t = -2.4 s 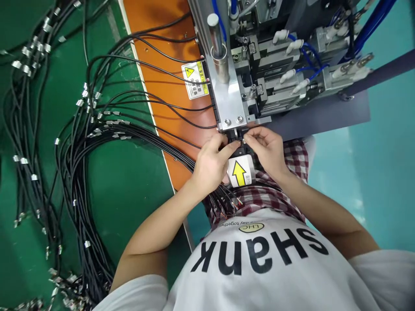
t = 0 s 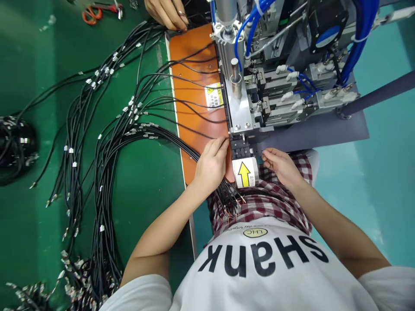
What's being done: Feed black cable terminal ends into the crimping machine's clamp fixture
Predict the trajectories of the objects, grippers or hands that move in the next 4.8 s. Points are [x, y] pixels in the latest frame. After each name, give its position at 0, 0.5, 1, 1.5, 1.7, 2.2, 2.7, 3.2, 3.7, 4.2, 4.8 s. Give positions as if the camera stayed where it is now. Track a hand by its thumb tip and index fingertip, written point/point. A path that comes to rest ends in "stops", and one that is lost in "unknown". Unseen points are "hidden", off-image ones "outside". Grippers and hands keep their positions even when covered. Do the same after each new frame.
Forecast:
black cable with terminal end: [178, 124] [179, 116] [179, 108] stops
black cable with terminal end: hidden hidden hidden [175, 143] [175, 136] [181, 128] [181, 129] stops
left hand: [226, 156]/[234, 143] [171, 117]/[176, 118] [202, 160]/[207, 162] [218, 191]/[222, 187] [221, 181]/[224, 183] [242, 168]/[244, 159] [246, 166]/[251, 166] [247, 165]/[245, 163] [247, 157]/[244, 159] [246, 160]/[246, 160] [245, 164]/[241, 162]
right hand: [264, 152]/[264, 157] [272, 155]/[272, 158] [281, 153]/[281, 156] [276, 154]/[276, 158] [269, 157]/[268, 160] [251, 166]/[250, 162] [255, 162]/[253, 162] [253, 161]/[254, 161] [249, 163]/[249, 165] stops

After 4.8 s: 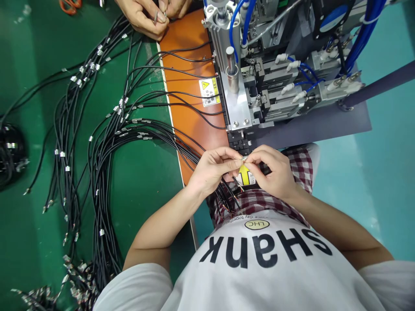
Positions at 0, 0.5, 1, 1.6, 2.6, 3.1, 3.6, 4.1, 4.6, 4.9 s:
black cable with terminal end: [176, 130] [176, 130] [176, 130] [176, 131] [177, 131] [180, 129] [185, 128] stops
left hand: [245, 164]/[241, 161] [245, 159]/[241, 159] [245, 159]/[242, 160] [246, 160]/[243, 160] [248, 161]/[244, 160] [239, 152]/[243, 151] [237, 145]/[242, 143] stops
right hand: [249, 164]/[248, 166] [248, 163]/[246, 162] [249, 160]/[248, 161] [250, 158]/[246, 157] [249, 157]/[250, 161] [255, 144]/[258, 148] [251, 137]/[254, 144] stops

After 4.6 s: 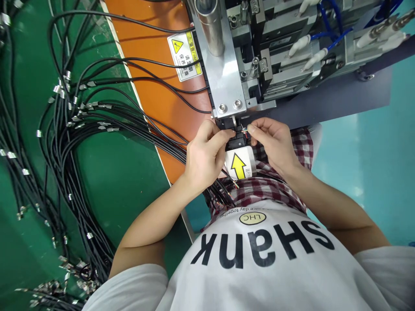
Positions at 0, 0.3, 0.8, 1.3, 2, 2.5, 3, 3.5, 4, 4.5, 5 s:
black cable with terminal end: [149, 117] [148, 117] [147, 116] [149, 115] [138, 112] [137, 114] [136, 116] [137, 114] [135, 113] [129, 114] [132, 121]
left hand: [227, 139]/[236, 135] [227, 139]/[238, 134] [228, 140]/[238, 133] [226, 140]/[238, 133] [224, 141]/[238, 134] [224, 140]/[233, 135] [230, 145]/[236, 137] [223, 142]/[235, 137] [224, 141]/[232, 135] [221, 141]/[229, 137] [204, 160]/[215, 143]
right hand: [247, 126]/[250, 134] [247, 126]/[250, 133] [246, 126]/[251, 133] [245, 127]/[250, 133] [253, 134]/[251, 137] [255, 126]/[252, 130] [246, 129]/[246, 130] [246, 127]/[249, 133] [261, 134]/[251, 126] [246, 124]/[248, 133] [248, 127]/[250, 138]

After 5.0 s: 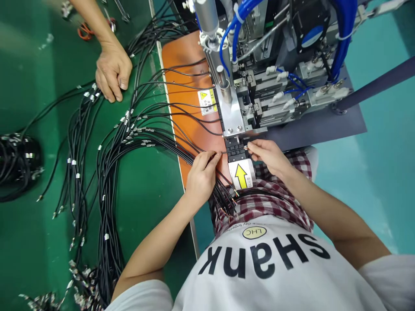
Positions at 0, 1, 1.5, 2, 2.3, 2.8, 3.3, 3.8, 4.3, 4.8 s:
black cable with terminal end: [176, 136] [173, 113] stops
left hand: [215, 166]/[223, 153] [225, 175]/[232, 167] [240, 171]/[247, 169] [242, 172]/[245, 166] [237, 165]/[238, 160] [236, 164]/[235, 163] [237, 163]/[237, 162] [236, 166]/[235, 163] [238, 163]/[236, 163] [240, 164]/[236, 164]
right hand: [246, 143]/[249, 151] [251, 176]/[248, 169] [248, 173]/[246, 163] [249, 166]/[250, 168] [242, 161]/[243, 163] [239, 165]/[241, 169] [241, 165]/[242, 169] [237, 165]/[239, 169] [244, 165]/[239, 162] [243, 164]/[241, 165]

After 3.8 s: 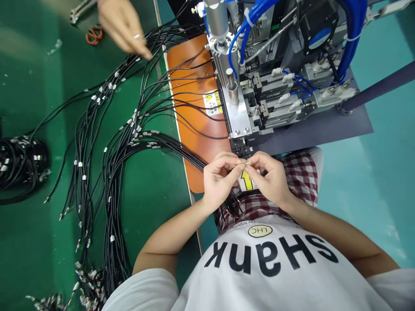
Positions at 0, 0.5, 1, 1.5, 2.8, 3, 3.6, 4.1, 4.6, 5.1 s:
black cable with terminal end: [183, 145] [182, 146] [182, 147] [182, 147] [185, 141] [186, 138] stops
left hand: [245, 167]/[244, 164] [247, 164]/[244, 164] [248, 165]/[244, 165] [249, 165]/[245, 165] [240, 154]/[246, 151] stops
right hand: [245, 166]/[247, 170] [252, 167]/[247, 163] [251, 165]/[249, 166] [251, 164]/[249, 159] [253, 147]/[254, 151] [253, 145]/[255, 149] [254, 145]/[255, 149] [254, 146]/[256, 149] [255, 146]/[255, 147] [252, 144]/[254, 148]

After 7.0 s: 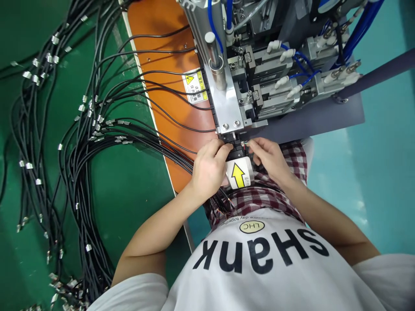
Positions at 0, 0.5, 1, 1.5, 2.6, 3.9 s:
black cable with terminal end: [159, 132] [159, 133] [160, 132] [161, 133] [157, 123] [150, 107]
left hand: [227, 151]/[233, 147] [226, 151]/[233, 147] [225, 151]/[233, 146] [226, 152]/[233, 147] [215, 168]/[223, 149] [147, 101]/[152, 102]
right hand: [247, 141]/[246, 148] [249, 146]/[249, 149] [252, 144]/[254, 144] [247, 142]/[249, 146] [244, 140]/[247, 145] [277, 152]/[275, 153]

